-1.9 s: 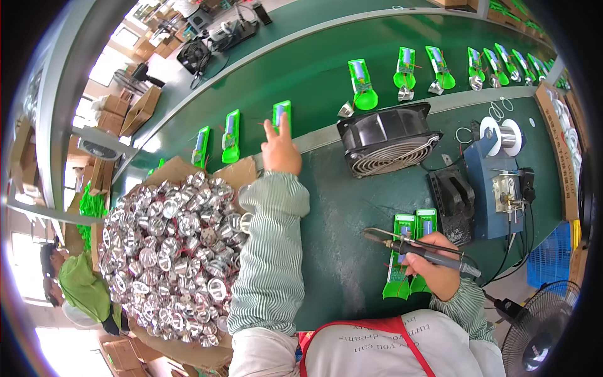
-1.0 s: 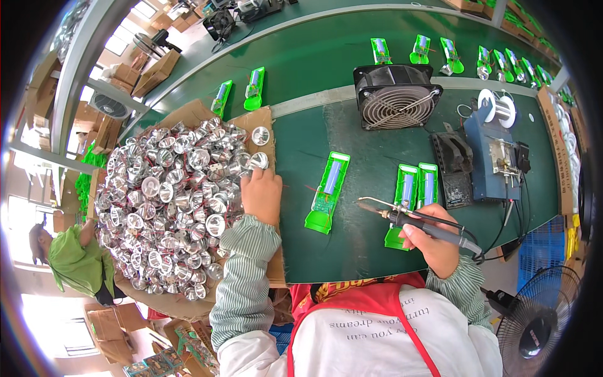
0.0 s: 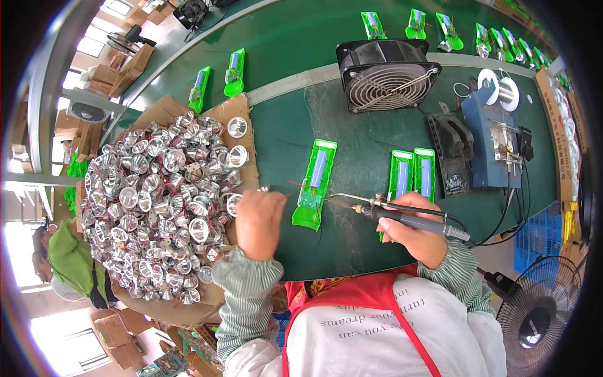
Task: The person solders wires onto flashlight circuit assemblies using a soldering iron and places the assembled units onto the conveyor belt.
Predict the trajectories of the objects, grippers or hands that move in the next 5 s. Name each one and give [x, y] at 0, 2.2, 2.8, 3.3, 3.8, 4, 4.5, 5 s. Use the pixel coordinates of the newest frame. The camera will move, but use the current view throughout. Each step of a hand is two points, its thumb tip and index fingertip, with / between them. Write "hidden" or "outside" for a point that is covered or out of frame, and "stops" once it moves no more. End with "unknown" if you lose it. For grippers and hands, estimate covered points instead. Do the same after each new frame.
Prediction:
soldering iron: [407, 219] [387, 215] [374, 210] [387, 212] [412, 206] [418, 203] [430, 194] [432, 198]
green flashlight assembly: [315, 184] [315, 184] [315, 184] [315, 184] [307, 162] [304, 106] [377, 26] [377, 26]
green flashlight assembly: [235, 73] [235, 73] [235, 73] [235, 73] [235, 73] [235, 73] [235, 73] [281, 69]
silver reflector cup: [263, 190] hidden hidden hidden hidden hidden [380, 44] [380, 44]
left hand: [282, 202]/[279, 198] [295, 216]/[293, 214] [299, 214]/[296, 213] [299, 215]/[297, 212] [295, 206]/[284, 187] [289, 140]/[277, 122] [308, 55]/[294, 31] [275, 96]/[266, 54]
right hand: [386, 223]/[388, 214] [364, 220]/[367, 210] [353, 215]/[356, 207] [365, 216]/[368, 207] [393, 209]/[394, 201] [399, 207]/[402, 199] [411, 193]/[414, 188] [413, 200]/[416, 191]

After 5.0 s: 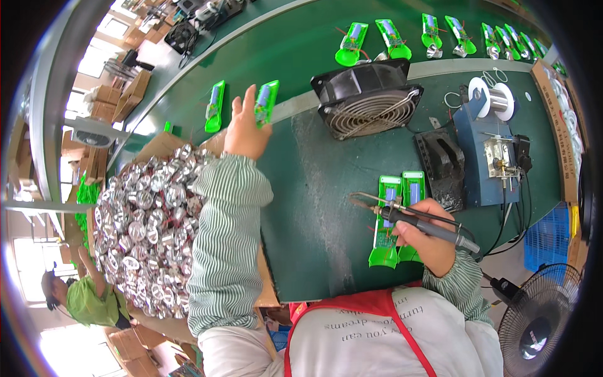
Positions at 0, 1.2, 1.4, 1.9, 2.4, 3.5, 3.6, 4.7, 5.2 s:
soldering iron: [420, 224] [401, 250] [397, 252] [375, 254] [373, 252] [378, 257] [378, 256] [376, 250] [395, 247]
green flashlight assembly: [266, 104] [314, 223] [314, 223] [314, 223] [314, 223] [314, 223] [314, 223] [314, 223] [311, 226]
silver reflector cup: hidden [246, 278] [259, 269] [281, 266] [283, 267] [284, 270] [284, 270] [285, 262] [298, 196]
left hand: [265, 126]/[251, 86] [235, 266]/[239, 270] [259, 257]/[257, 256] [300, 253]/[298, 252] [303, 255]/[301, 254] [303, 258]/[301, 258] [301, 257]/[299, 256] [302, 250]/[299, 249] [307, 257]/[300, 250]
right hand: [400, 228]/[404, 218] [386, 257]/[389, 243] [380, 258]/[383, 245] [357, 261]/[359, 251] [355, 258]/[358, 250] [360, 263]/[361, 254] [359, 263]/[361, 253] [356, 256]/[358, 247] [376, 253]/[379, 242]

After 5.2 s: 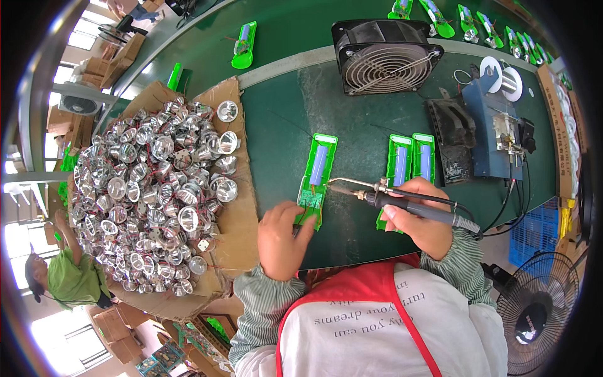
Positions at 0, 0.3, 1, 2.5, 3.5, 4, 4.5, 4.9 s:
soldering iron: [410, 206] [419, 197] [431, 175] [422, 211] [379, 208] [378, 206] [377, 204] [390, 200]
green flashlight assembly: [316, 180] [306, 158] [371, 8] stops
silver reflector cup: [306, 142] [317, 100] [337, 31] [337, 31] hidden hidden hidden hidden
left hand: [306, 219]/[299, 211] [299, 207]/[287, 188] [307, 30]/[297, 13] [258, 165]/[257, 157] [294, 214]/[290, 211] stops
right hand: [389, 212]/[392, 201] [400, 202]/[402, 190] [416, 179]/[421, 170] [404, 215]/[409, 203] [357, 214]/[360, 205] unknown

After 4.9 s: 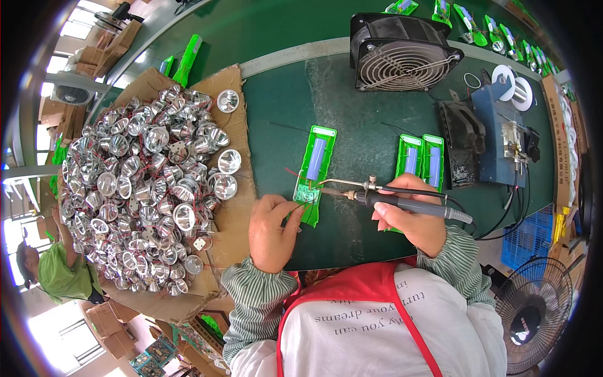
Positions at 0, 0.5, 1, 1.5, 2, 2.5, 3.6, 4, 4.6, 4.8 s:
soldering iron: [400, 203] [394, 207] [381, 206] [385, 205] [394, 206] [388, 207] [383, 206] [394, 205] [427, 198] [433, 194]
green flashlight assembly: [315, 173] [315, 173] [315, 173] [315, 173] [315, 173] [315, 173] [315, 173] [315, 173] [294, 128] [311, 66]
silver reflector cup: hidden [303, 234] [305, 235] [305, 235] [297, 232] hidden hidden hidden [283, 195] [288, 128]
left hand: [298, 212]/[295, 206] [298, 210]/[295, 209] [300, 212]/[298, 210] [301, 212]/[297, 212] [290, 208]/[287, 203] [292, 205]/[287, 204] [295, 208]/[291, 205] [295, 207]/[291, 205] [291, 173]/[279, 161] [300, 105]/[291, 95]
right hand: [380, 208]/[382, 198] [373, 213]/[375, 203] [360, 213]/[361, 204] [364, 212]/[367, 203] [373, 211]/[377, 200] [365, 214]/[368, 202] [360, 213]/[362, 205] [372, 210]/[375, 200] [407, 200]/[409, 190] [416, 196]/[417, 186]

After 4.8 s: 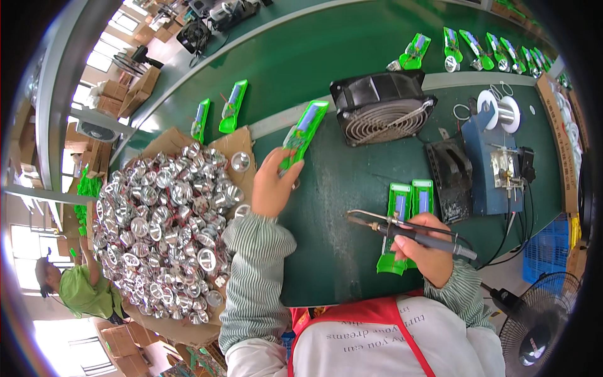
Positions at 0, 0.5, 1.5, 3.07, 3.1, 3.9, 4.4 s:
soldering iron: [419, 238] [427, 232] [426, 245] [394, 270] [394, 271] [394, 263] [403, 264]
green flashlight assembly: [302, 135] [367, 57] stops
green flashlight assembly: [233, 106] [233, 106] [327, 222] [328, 227] stops
silver reflector cup: [295, 183] [345, 91] stops
left hand: [301, 165]/[293, 155] [291, 83]/[282, 65] [329, 258]/[318, 227] [311, 259]/[309, 257] [312, 259]/[310, 258] [314, 259]/[312, 258] [304, 268]/[303, 262]
right hand: [402, 241]/[404, 231] [410, 234]/[414, 227] [411, 248]/[415, 237] [375, 276]/[379, 266] [374, 275]/[377, 265] [373, 267]/[377, 257] [382, 270]/[386, 259]

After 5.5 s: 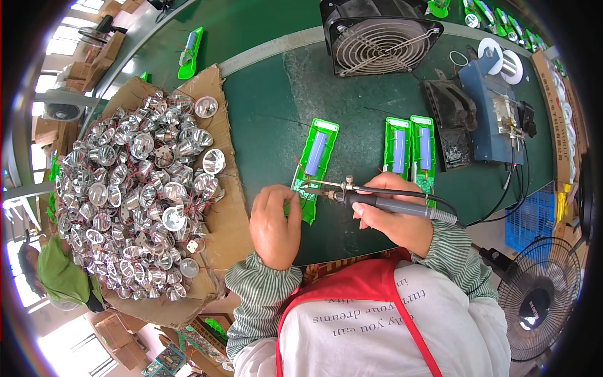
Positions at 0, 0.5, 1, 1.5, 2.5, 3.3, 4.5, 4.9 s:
soldering iron: [384, 203] [386, 202] [418, 201] [428, 187] [458, 185] [425, 196] [389, 203] [369, 204]
green flashlight assembly: [314, 168] [314, 168] [314, 168] [285, 119] outside stops
green flashlight assembly: [397, 158] [397, 158] [397, 158] [397, 158] [397, 158] [325, 185] [302, 189] [302, 189]
green flashlight assembly: [423, 158] [423, 158] [423, 158] [423, 158] [423, 158] [423, 158] [363, 180] [345, 178]
silver reflector cup: hidden hidden hidden [266, 178] [323, 5] stops
left hand: [293, 200]/[289, 197] [294, 200]/[289, 198] [295, 204]/[289, 199] [279, 165]/[261, 144] [340, 152]/[332, 141] [308, 209]/[303, 199] [158, 213]/[154, 205] [145, 204]/[150, 198]
right hand: [359, 209]/[363, 198] [361, 208]/[365, 197] [392, 203]/[394, 191] [409, 191]/[411, 179] [438, 183]/[444, 172] [408, 200]/[416, 173] [368, 211]/[378, 180] [346, 210]/[353, 179]

